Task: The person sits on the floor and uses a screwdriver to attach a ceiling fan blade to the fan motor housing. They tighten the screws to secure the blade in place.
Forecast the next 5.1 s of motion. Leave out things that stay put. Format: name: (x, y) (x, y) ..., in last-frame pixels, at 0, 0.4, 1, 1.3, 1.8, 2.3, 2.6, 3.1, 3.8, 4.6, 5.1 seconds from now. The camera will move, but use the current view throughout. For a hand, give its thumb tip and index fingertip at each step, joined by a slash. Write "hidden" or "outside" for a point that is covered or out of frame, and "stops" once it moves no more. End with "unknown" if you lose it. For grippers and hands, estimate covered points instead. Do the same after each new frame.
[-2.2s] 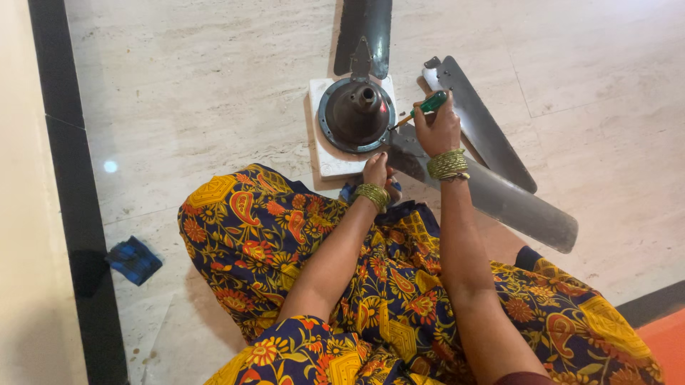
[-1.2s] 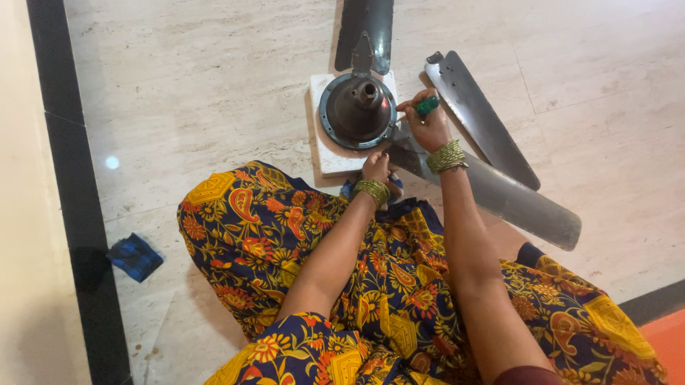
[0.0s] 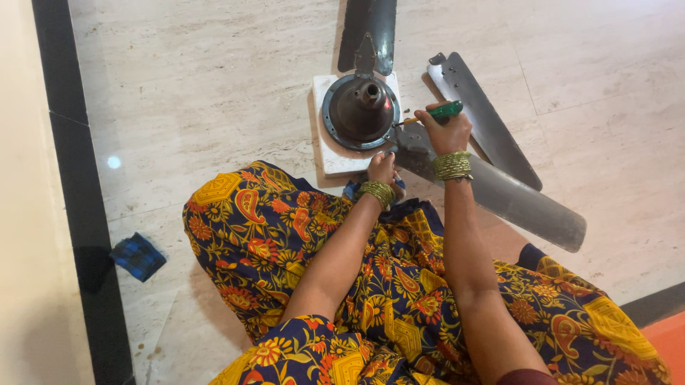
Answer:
right hand: (417, 111)/(429, 109) (418, 113)/(429, 107) (414, 118)/(421, 110) (410, 126)/(411, 115) (420, 124)/(426, 109) (423, 115)/(425, 104) (421, 104)/(435, 96) (423, 117)/(438, 91) (429, 100)/(443, 98) (445, 112)/(434, 107) (435, 114)/(434, 115)

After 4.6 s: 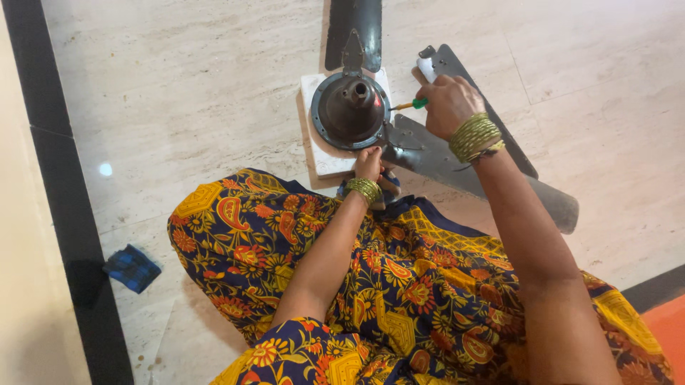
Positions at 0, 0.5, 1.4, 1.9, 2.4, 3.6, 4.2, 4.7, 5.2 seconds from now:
green-handled screwdriver: (417, 104) (414, 114) (416, 114) (416, 114) (415, 112) (400, 116) (408, 118) (440, 189) (420, 216)
left hand: (379, 148)/(380, 150) (380, 148)/(382, 150) (380, 147)/(381, 149) (379, 146)/(381, 149) (378, 146)/(379, 149) (391, 149)/(391, 162) (393, 149)/(392, 161) (392, 149)/(391, 160) (391, 148)/(401, 161)
right hand: (432, 107)/(421, 102) (422, 110)/(422, 110) (428, 109)/(425, 108) (428, 110)/(424, 109) (416, 108)/(435, 109) (412, 114)/(419, 106) (419, 120)/(410, 108) (451, 188)/(443, 184) (412, 201)/(417, 200)

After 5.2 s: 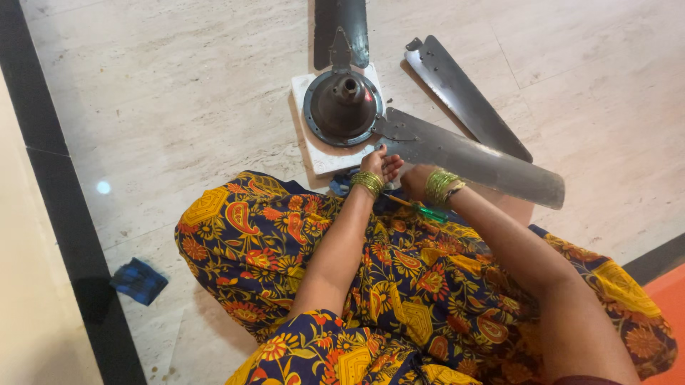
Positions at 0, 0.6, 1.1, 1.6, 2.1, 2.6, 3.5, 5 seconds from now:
grey metal fan blade: (472, 160) (474, 163) (471, 163) (476, 161) (474, 168) (473, 169) (467, 168) (466, 177)
left hand: (384, 144)/(395, 156) (383, 145)/(394, 154) (383, 146)/(396, 153) (383, 147)/(392, 148) (387, 148)/(388, 142) (380, 144)/(384, 139) (382, 145)/(372, 130) (380, 148)/(381, 152)
right hand: (408, 194)/(414, 193) (391, 164)/(386, 158) (387, 129)/(384, 121) (376, 125)/(377, 123) (378, 130)/(374, 126) (384, 145)/(374, 125) (388, 133)/(377, 120) (380, 116)/(380, 114)

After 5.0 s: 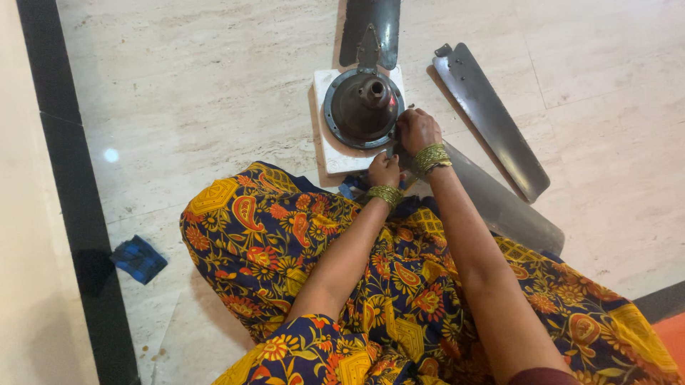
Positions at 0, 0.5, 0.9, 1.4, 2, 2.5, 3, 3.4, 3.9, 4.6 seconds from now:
green-handled screwdriver: (414, 176) (414, 176) (414, 176) (414, 176) (414, 176) (414, 176) (404, 192) (396, 204) (386, 219) (433, 152)
right hand: (401, 123)/(401, 120) (400, 123)/(398, 120) (401, 121)/(401, 118) (400, 122)/(401, 119) (399, 123)/(404, 119) (399, 125)/(402, 120) (416, 211)/(416, 198) (402, 195)/(405, 187) (402, 227)/(402, 222) (446, 158)/(443, 145)

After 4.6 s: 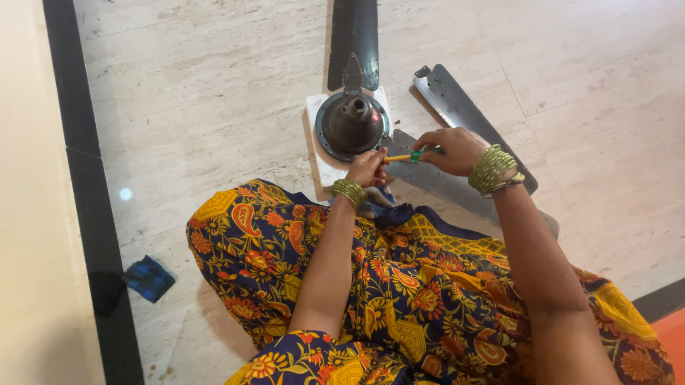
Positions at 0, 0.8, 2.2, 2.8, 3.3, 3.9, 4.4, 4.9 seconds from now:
green-handled screwdriver: (413, 156) (413, 130) (407, 129) (404, 121) (399, 124) (398, 129) (398, 132) (405, 128)
left hand: (384, 149)/(387, 164) (364, 154)/(370, 163) (382, 165)/(384, 158) stops
right hand: (422, 158)/(419, 148) (418, 134)/(417, 128) (407, 124)/(423, 126) (406, 119)/(413, 115) (409, 113)/(412, 109) (410, 126)/(416, 124) (405, 132)/(414, 133) (413, 132)/(417, 128)

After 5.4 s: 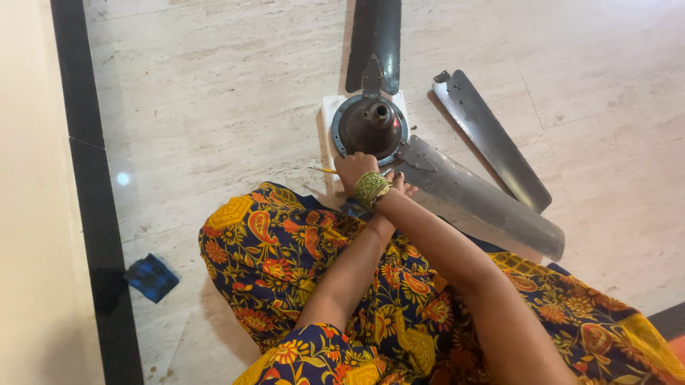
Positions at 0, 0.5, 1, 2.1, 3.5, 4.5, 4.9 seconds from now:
green-handled screwdriver: (334, 172) (337, 164) (358, 172) stops
left hand: (400, 174)/(396, 170) (403, 167)/(403, 164) (401, 171)/(395, 167) (404, 171)/(406, 169) (402, 171)/(402, 161) (406, 166)/(393, 151) (407, 167)/(396, 151)
right hand: (341, 186)/(345, 169) (345, 172)/(348, 170) (413, 139)/(411, 135) (411, 142)/(409, 137) (406, 140)/(409, 135) (405, 151)/(402, 146) (409, 156)/(402, 147)

